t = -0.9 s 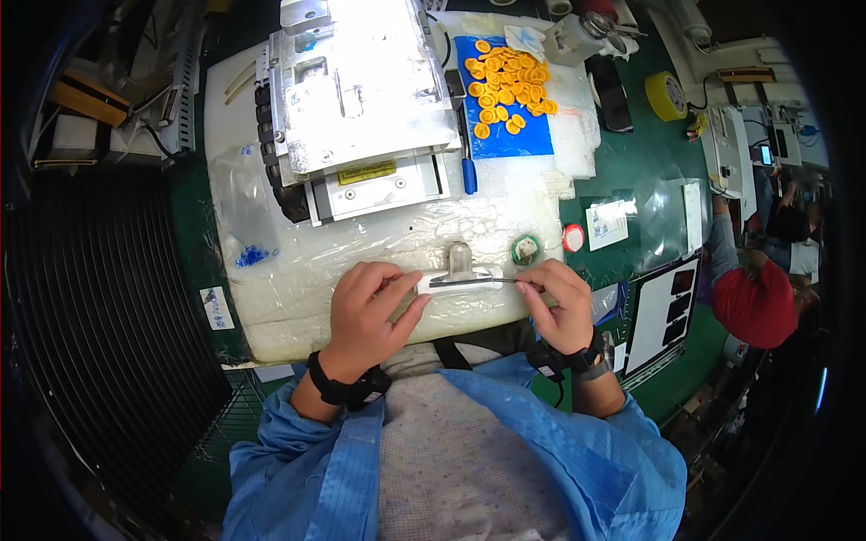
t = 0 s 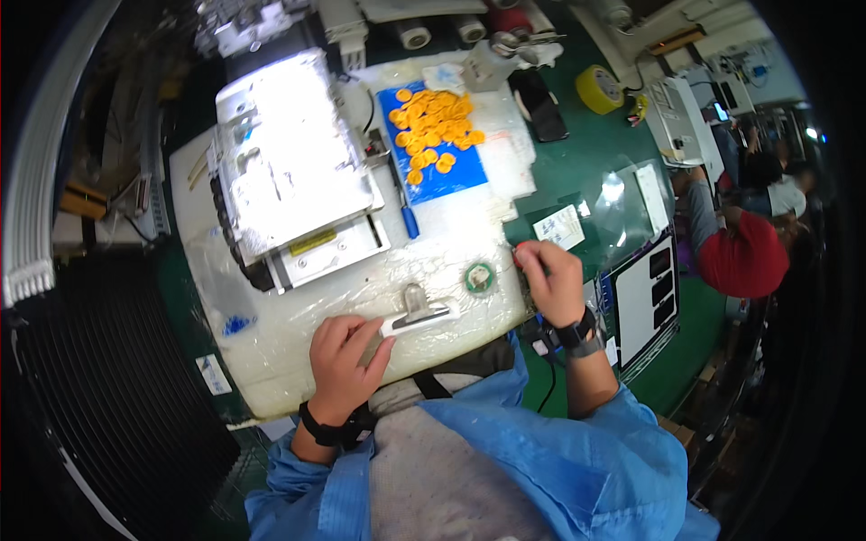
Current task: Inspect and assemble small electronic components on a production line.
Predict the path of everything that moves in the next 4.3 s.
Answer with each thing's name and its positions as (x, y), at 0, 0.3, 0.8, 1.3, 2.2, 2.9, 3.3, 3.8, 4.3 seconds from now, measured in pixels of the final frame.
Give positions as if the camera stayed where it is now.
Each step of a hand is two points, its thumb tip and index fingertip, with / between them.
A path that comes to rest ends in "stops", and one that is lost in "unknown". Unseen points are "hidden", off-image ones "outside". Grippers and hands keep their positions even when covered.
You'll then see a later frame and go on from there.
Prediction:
metal bulldog clip with white strip: (418, 315) (418, 315) (407, 322) (466, 262) (483, 250) stops
thin black stick tool: (511, 249) (541, 214) (531, 221) stops
left hand: (385, 342)/(380, 324) (356, 347)/(348, 360) (308, 342)/(317, 363) (307, 348)/(329, 359) (297, 331)/(309, 355) (275, 314)/(279, 346) (274, 306)/(273, 333) (273, 309)/(273, 338) (273, 320)/(275, 346)
right hand: (527, 256)/(525, 249) (549, 229)/(551, 216) (411, 322)/(410, 290) (476, 251)/(485, 239) (537, 256)/(544, 280) (527, 249)/(528, 258) (517, 245)/(518, 251) stops

